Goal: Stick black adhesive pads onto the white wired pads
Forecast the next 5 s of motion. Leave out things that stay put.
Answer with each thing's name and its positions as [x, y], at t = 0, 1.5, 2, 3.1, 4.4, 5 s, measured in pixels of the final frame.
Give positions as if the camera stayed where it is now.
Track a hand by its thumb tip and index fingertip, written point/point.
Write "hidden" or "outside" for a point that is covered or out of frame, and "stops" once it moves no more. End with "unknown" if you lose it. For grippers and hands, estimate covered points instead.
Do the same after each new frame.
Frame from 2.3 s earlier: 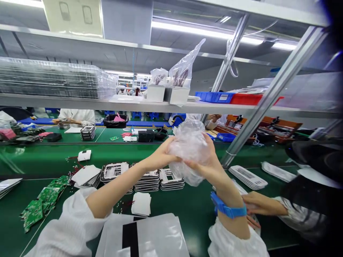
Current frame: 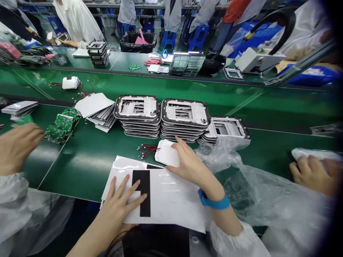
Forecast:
stack of white wired pads: [167, 153] [166, 151] [168, 150] [147, 180] [122, 168] [123, 169]
left hand: [133, 218]/[147, 195] [125, 228]/[141, 198] [156, 201]/[163, 187] [142, 194]/[157, 163] [118, 168]/[116, 153] [121, 170]/[118, 152]
right hand: [169, 165]/[170, 147] [166, 164]/[171, 148] [169, 162]/[175, 145] [149, 203]/[142, 167] [149, 169]/[146, 173] [150, 167]/[149, 168]

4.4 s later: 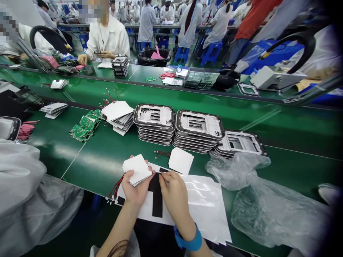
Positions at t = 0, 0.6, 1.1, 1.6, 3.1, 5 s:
stack of white wired pads: [137, 170] [137, 171] [138, 171] [140, 170] [156, 183] [168, 221]
white pad with red wire: hidden hidden hidden hidden [157, 183] [170, 224]
black adhesive pad: [156, 176] [156, 176] [156, 179] [156, 179] [197, 176] [175, 208]
left hand: [135, 169]/[133, 155] [137, 171]/[134, 154] [137, 171]/[135, 155] [136, 172]/[136, 156] [145, 193]/[154, 158] [171, 227]/[168, 191]
right hand: [162, 174]/[159, 178] [163, 173]/[161, 173] [163, 173]/[161, 175] [163, 175]/[161, 178] [201, 180]/[206, 174] [185, 204]/[212, 194]

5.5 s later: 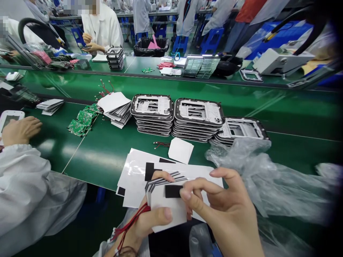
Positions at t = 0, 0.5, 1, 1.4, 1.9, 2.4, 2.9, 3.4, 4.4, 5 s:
stack of white wired pads: [167, 204] [167, 203] [167, 202] [167, 202] [166, 201] [162, 191] [149, 188] [130, 187] [136, 176] [139, 162]
white pad with red wire: [169, 207] [169, 206] [169, 205] [169, 205] [168, 204] [164, 193] [160, 184] [122, 155] [112, 140] [112, 140]
white pad with red wire: hidden hidden hidden hidden hidden hidden hidden [131, 188] [137, 176] [140, 163]
black adhesive pad: [174, 191] [173, 190] [173, 190] [173, 189] [171, 188] [166, 178] hidden hidden [115, 134] [115, 134]
right hand: [183, 187]/[211, 179] [183, 185]/[211, 180] [182, 185]/[211, 183] [182, 185]/[211, 183] [181, 184]/[208, 184] [165, 174]/[172, 170] [159, 166]/[159, 167] [113, 135]/[122, 143] [178, 134]/[172, 139] [163, 170]/[160, 175]

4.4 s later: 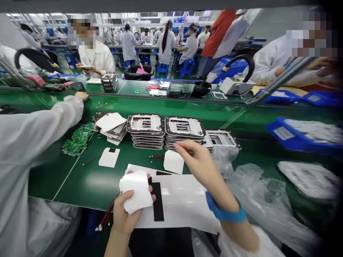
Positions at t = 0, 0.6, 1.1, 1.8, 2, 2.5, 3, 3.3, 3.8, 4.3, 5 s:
stack of white wired pads: [136, 191] [138, 177] [138, 178] [142, 184] [156, 196] [162, 206] [161, 219] stops
white pad with red wire: [137, 191] [139, 178] [140, 178] [143, 184] [157, 195] [164, 205] [163, 220] [165, 223] stops
black adhesive pad: hidden [159, 179] [157, 183] [171, 178] [178, 181] [181, 195] [170, 207] [170, 207] [169, 204] stops
left hand: [133, 190]/[133, 171] [139, 175]/[131, 164] [140, 175]/[131, 163] [141, 181]/[139, 165] [156, 196]/[152, 170] [165, 208]/[157, 175] [164, 220]/[160, 190] [165, 221]/[163, 198] [170, 217]/[165, 197] stops
right hand: [171, 148]/[166, 153] [161, 184]/[158, 189] [162, 183]/[160, 188] [174, 180]/[176, 179] [183, 185]/[187, 184] [185, 197]/[187, 177] [177, 200]/[195, 182] [176, 199]/[194, 183] [176, 194]/[193, 183] [176, 196]/[193, 185] [175, 195]/[195, 192]

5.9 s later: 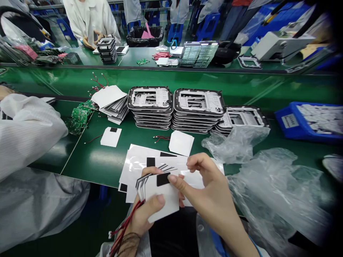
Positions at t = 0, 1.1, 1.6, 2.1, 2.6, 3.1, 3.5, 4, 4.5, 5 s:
stack of white wired pads: [160, 195] [124, 190] [127, 189] [134, 167] [140, 165] [140, 165] [140, 165] [140, 167] [142, 169] [147, 169]
white pad with red wire: [162, 196] [108, 138] [109, 139] stops
black adhesive pad: [163, 179] hidden hidden [113, 131] stops
black adhesive pad: hidden hidden hidden [160, 175] [160, 175] [160, 175] [160, 178] [167, 166] [167, 169] [168, 165]
left hand: [166, 195]/[159, 173] [127, 188]/[125, 164] [128, 188]/[125, 164] [132, 164]/[130, 149] [140, 163]/[133, 149] [140, 163]/[133, 148] [140, 164]/[133, 148] [140, 165]/[135, 148] [140, 171]/[140, 150] [149, 172]/[146, 149]
right hand: [172, 173]/[187, 171] [105, 128]/[110, 129] [107, 129]/[112, 125] [167, 171]/[165, 173] [166, 172]/[162, 174] [168, 172]/[165, 177] [166, 171]/[168, 178] [173, 162]/[175, 167] [171, 165]/[172, 169] [175, 161]/[174, 165]

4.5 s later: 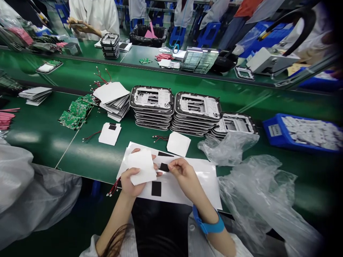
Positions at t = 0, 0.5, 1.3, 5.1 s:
stack of white wired pads: [141, 166] [146, 166] [151, 168] [176, 190]
black adhesive pad: [165, 168] [165, 164] [167, 163] [190, 182]
left hand: [140, 168]/[140, 148] [148, 170]/[146, 148] [156, 174]/[150, 151] [175, 185]/[184, 164]
right hand: [169, 164]/[169, 167] [173, 160]/[171, 164] [174, 160]/[172, 163] [200, 176]/[215, 168]

